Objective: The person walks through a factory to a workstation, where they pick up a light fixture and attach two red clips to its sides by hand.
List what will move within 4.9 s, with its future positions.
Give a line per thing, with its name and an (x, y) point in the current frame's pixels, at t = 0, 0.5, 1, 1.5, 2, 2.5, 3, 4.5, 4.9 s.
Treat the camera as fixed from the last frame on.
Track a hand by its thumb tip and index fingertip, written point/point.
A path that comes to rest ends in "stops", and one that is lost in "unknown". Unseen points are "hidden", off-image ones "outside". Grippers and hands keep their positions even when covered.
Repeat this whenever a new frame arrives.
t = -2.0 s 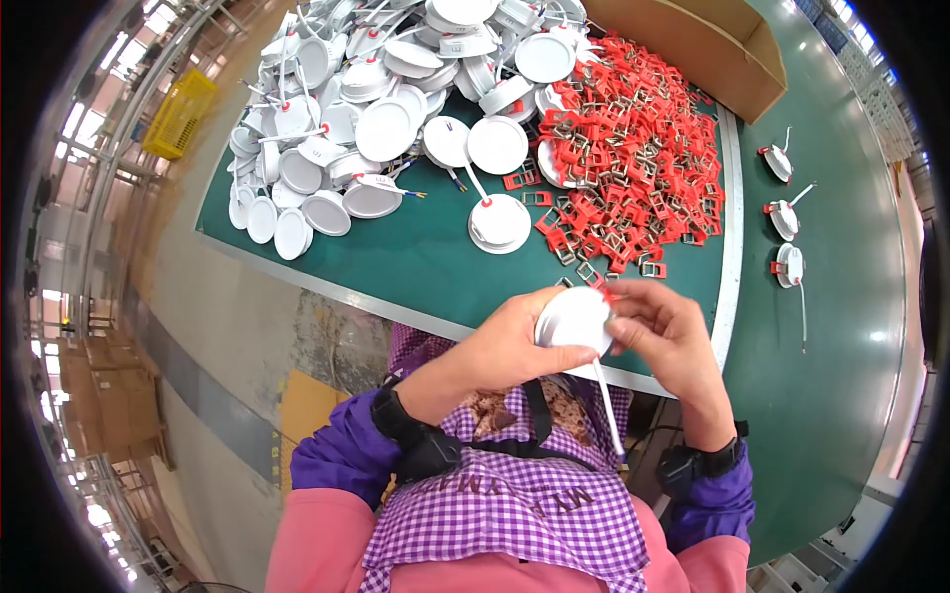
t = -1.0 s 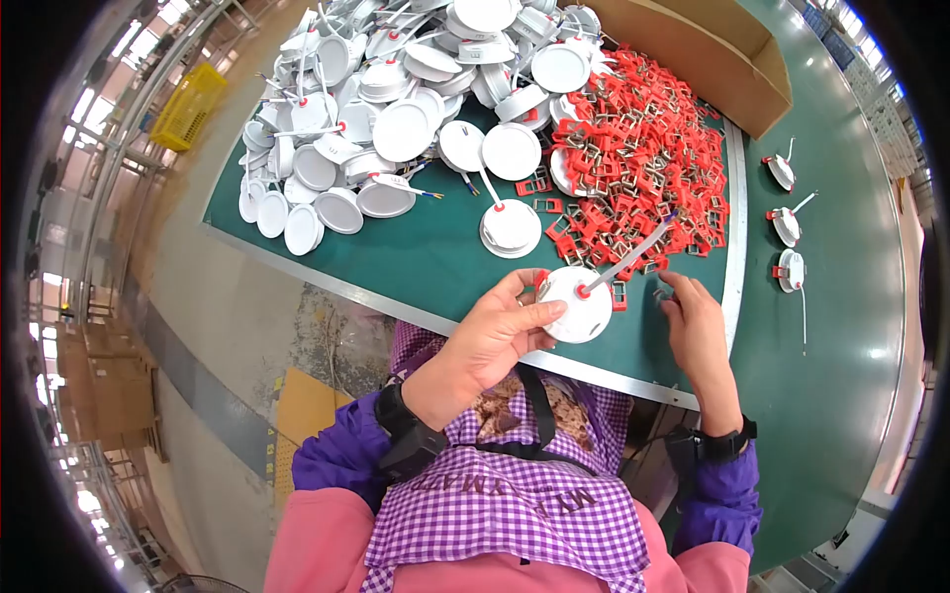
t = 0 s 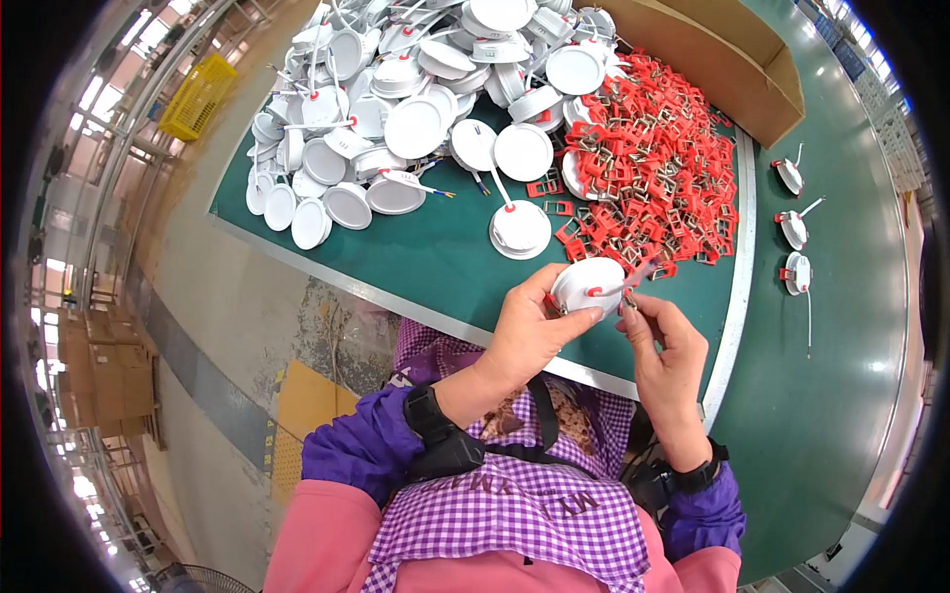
white round light fixture: (591, 288) (602, 295) (609, 318) (634, 330) (795, 275) stops
white round light fixture: (520, 230) (520, 230) (520, 230) (520, 230) (523, 230) (520, 254) (577, 296) (596, 304) (595, 311)
red spring clip: (551, 301) (568, 313) (573, 327) hidden hidden hidden hidden hidden hidden
red spring clip: (628, 296) (633, 289) (648, 317) (666, 321) hidden hidden hidden hidden hidden
left hand: (595, 313)/(592, 276) (602, 316)/(602, 287) (610, 344)/(612, 319) (633, 360)/(640, 322) (512, 205)/(489, 193) (511, 224)/(515, 220) (581, 299)/(571, 272) (605, 320)/(599, 286) (598, 330)/(601, 290)
right hand: (628, 313)/(632, 301) (628, 318)/(633, 308) (643, 338)/(661, 296) (662, 343)/(666, 311) (795, 325)/(804, 316) (631, 316)/(634, 288) (648, 299)/(656, 293) (632, 322)/(632, 311) (631, 321)/(643, 298)

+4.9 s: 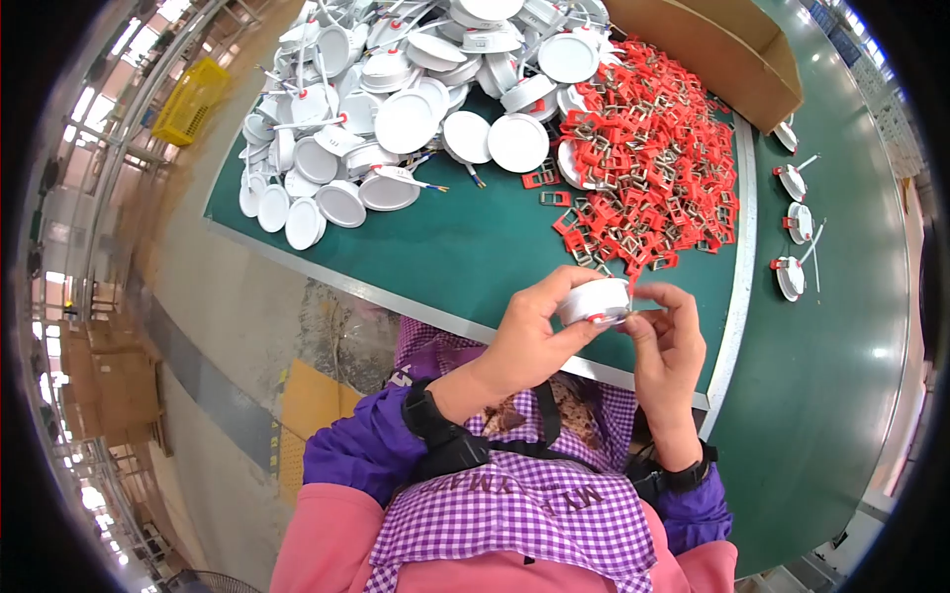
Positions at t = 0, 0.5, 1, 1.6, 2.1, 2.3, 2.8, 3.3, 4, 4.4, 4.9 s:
white round light fixture: (595, 304) (584, 324) (572, 323) (581, 331) (551, 321) (530, 310) (554, 316) (589, 325) (614, 322) (620, 322) (638, 344)
red spring clip: (631, 289) (617, 310) (615, 307) (608, 331) (576, 308) (552, 323) (557, 354) hidden hidden hidden hidden
red spring clip: (607, 279) (607, 279) (607, 279) (607, 279) (607, 279) (610, 279) (613, 299) (644, 295) (634, 303) (640, 303) (658, 315)
left hand: (599, 324)/(601, 282) (589, 342)/(592, 310) (579, 349)/(582, 308) (565, 361)/(571, 313) (546, 346)/(549, 295) (521, 339)/(526, 286) (528, 301)/(545, 276) (580, 349)/(587, 307) (608, 335)/(601, 312) (612, 342)/(606, 309) (622, 363)/(625, 331)
right hand: (633, 313)/(645, 289) (614, 334)/(620, 299) (603, 340)/(622, 291) (584, 363)/(612, 315) (596, 332)/(609, 297) (608, 287)/(616, 280) (619, 308)/(623, 303) (661, 300)/(659, 297) (640, 331)/(645, 319) (642, 332)/(646, 321) (655, 345)/(661, 296)

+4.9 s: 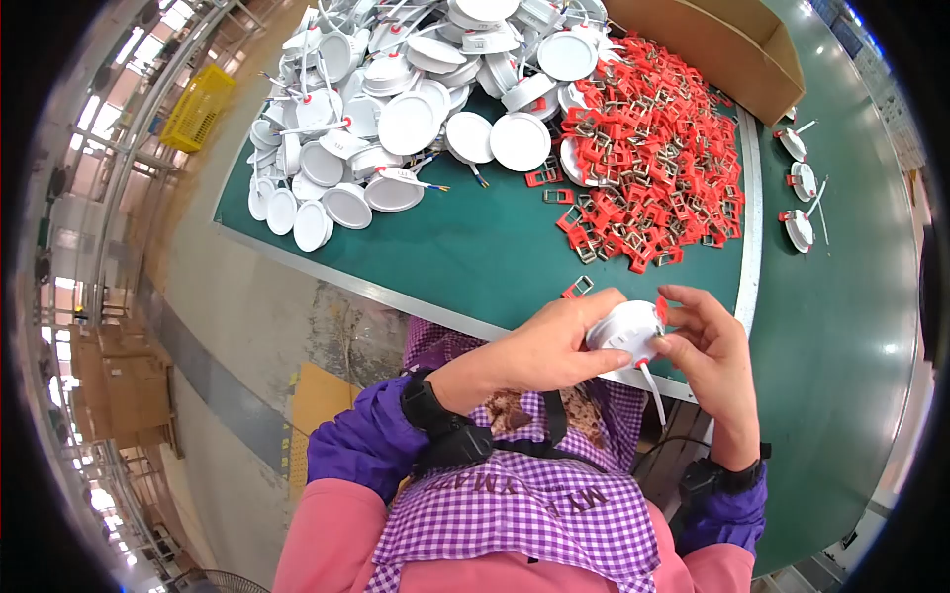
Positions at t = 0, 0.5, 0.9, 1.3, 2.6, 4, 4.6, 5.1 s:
white round light fixture: (626, 332) (706, 331) (801, 279) stops
white round light fixture: (520, 141) (520, 141) (527, 140) (549, 187) (611, 288) (582, 357) (530, 293) (565, 281)
red spring clip: (662, 310) (729, 305) hidden hidden hidden hidden hidden hidden
red spring clip: (577, 288) (577, 288) (577, 288) (578, 291) (650, 272) (607, 332) (501, 275) (521, 290)
left hand: (626, 359)/(629, 327) (662, 330)/(667, 291) (511, 171)/(533, 124) (553, 217)/(554, 168) (623, 303)/(614, 281) (585, 363)/(596, 318) (527, 301)/(518, 259) (564, 293)/(557, 267)
right hand: (659, 341)/(664, 290) (736, 327)/(730, 300) (824, 313)/(834, 303) (616, 315)/(601, 293) (661, 291)/(668, 278) (615, 343)/(614, 316) (621, 295)/(628, 286) (627, 299)/(629, 291)

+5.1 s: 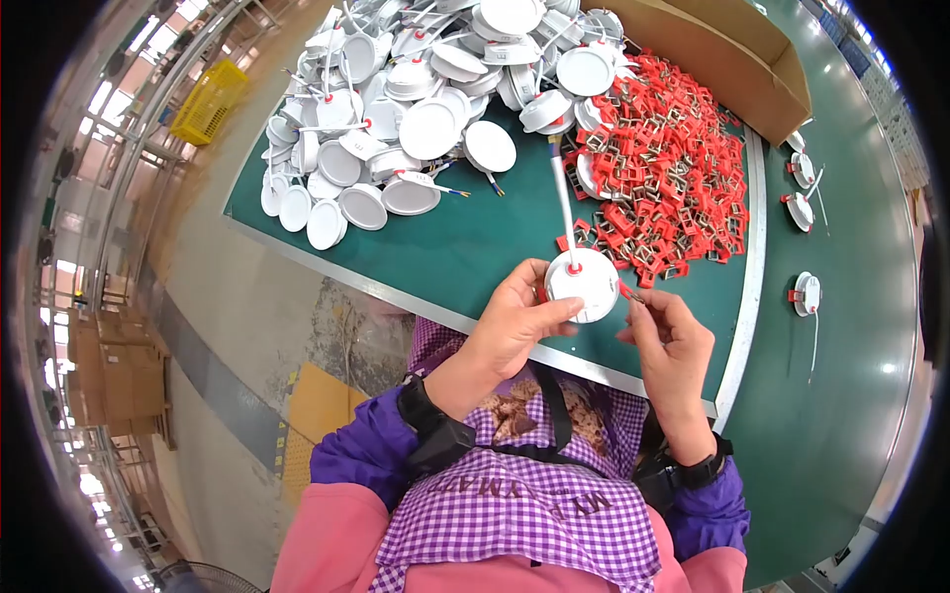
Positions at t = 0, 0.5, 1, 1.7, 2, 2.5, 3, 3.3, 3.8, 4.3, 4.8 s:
white round light fixture: (582, 285) (589, 293) (594, 295) (617, 324) (658, 325) (815, 344) stops
white round light fixture: (488, 147) (488, 147) (488, 147) (488, 147) (488, 147) (492, 141) (578, 204) (595, 170) (586, 264) (609, 283) (611, 290)
red spring clip: (536, 294) (554, 309) hidden hidden hidden hidden hidden hidden hidden hidden hidden
red spring clip: (628, 292) (622, 295) (627, 295) (662, 307) hidden hidden hidden hidden hidden hidden hidden
red spring clip: hidden hidden hidden hidden hidden hidden (594, 263) (605, 277) (647, 284) (646, 276) (650, 284)
left hand: (576, 299)/(569, 274) (600, 319)/(599, 287) (606, 318)/(602, 291) (617, 361)/(628, 315) (614, 324)/(630, 276) (504, 171)/(521, 144) (558, 221)/(578, 190) (590, 210)/(598, 164) (584, 280)/(587, 256) (613, 304)/(610, 272) (615, 314)/(614, 283)
right hand: (636, 307)/(638, 299) (626, 316)/(628, 306) (627, 312)/(631, 308) (654, 332)/(661, 290) (696, 326)/(693, 297) (828, 356)/(836, 349) (625, 300)/(609, 272) (621, 300)/(621, 291) (650, 292)/(657, 284) (651, 304)/(652, 290) (650, 307)/(652, 301)

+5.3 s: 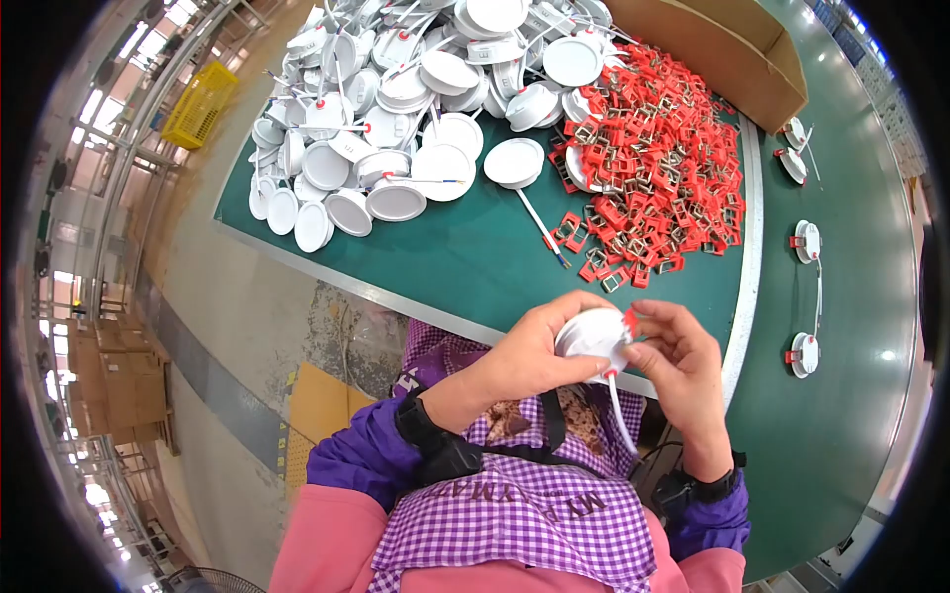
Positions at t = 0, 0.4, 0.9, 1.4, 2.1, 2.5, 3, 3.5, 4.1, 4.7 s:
white round light fixture: (594, 341) (577, 358) (544, 302) (597, 303) (587, 299) (589, 303) (589, 329) (803, 312) (810, 346) (810, 346)
white round light fixture: (514, 162) (514, 162) (514, 162) (514, 162) (514, 162) (514, 162) (514, 162) (520, 160) (532, 160) (577, 278)
red spring clip: (629, 323) (605, 333) hidden hidden (543, 307) (547, 311) hidden hidden hidden hidden
red spring clip: hidden hidden hidden (630, 286) (619, 293) (619, 290) (643, 304) hidden hidden hidden
left hand: (609, 355)/(613, 319) (594, 372)/(597, 338) (523, 289)/(528, 253) (547, 297)/(549, 277) (586, 310)/(584, 280) (588, 319)/(587, 288) (603, 346)/(608, 314) (498, 194)/(524, 149) (533, 188)/(524, 153) (575, 293)/(573, 256)
right hand: (629, 343)/(641, 306) (605, 353)/(614, 315) (608, 300)/(617, 294) (629, 304)/(640, 298) (623, 312)/(625, 300) (619, 316)/(622, 308) (637, 331)/(645, 292) (818, 324)/(817, 310) (654, 294)/(637, 267) (635, 290)/(641, 287)

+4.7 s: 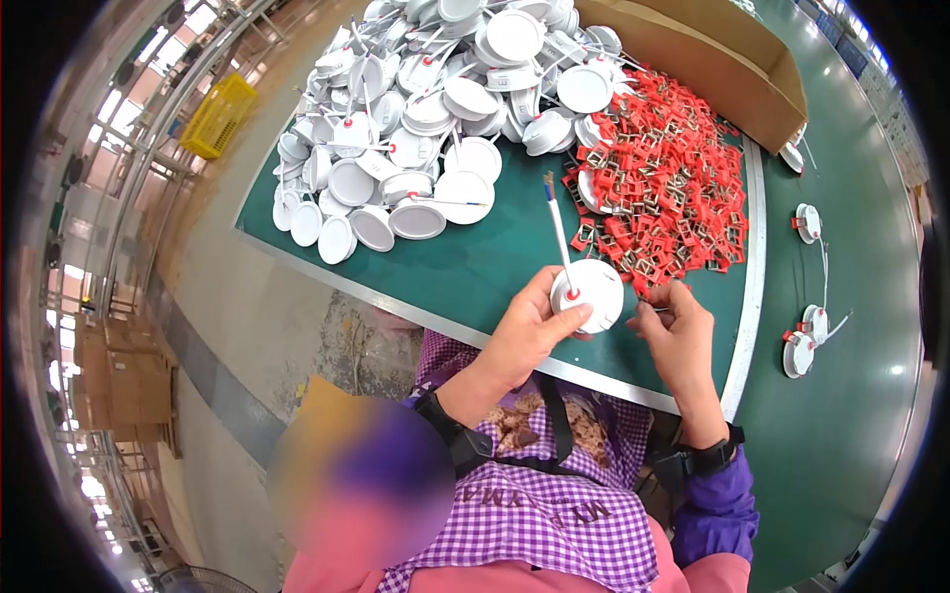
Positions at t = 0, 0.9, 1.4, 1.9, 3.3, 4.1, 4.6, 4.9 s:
white round light fixture: (588, 295) (600, 311) (586, 343) (576, 349) (540, 303) (606, 331) (621, 331) (629, 331)
red spring clip: (644, 294) (630, 299) (623, 335) (614, 336) (564, 332) hidden hidden hidden
red spring clip: hidden hidden (611, 303) (611, 303) (655, 324) (673, 332) (654, 322) (659, 320)
left hand: (586, 307)/(585, 274) (603, 329)/(608, 295) (585, 365)/(599, 330) (580, 371)/(589, 341) (539, 317)/(538, 288) (607, 348)/(611, 322) (635, 344)/(632, 319) (638, 347)/(638, 321)
right hand: (642, 306)/(647, 303) (636, 330)/(638, 316) (616, 357)/(625, 353) (607, 357)/(620, 318) (662, 319)/(667, 315) (672, 349)/(680, 345) (663, 348)/(666, 333) (661, 350)/(665, 335)

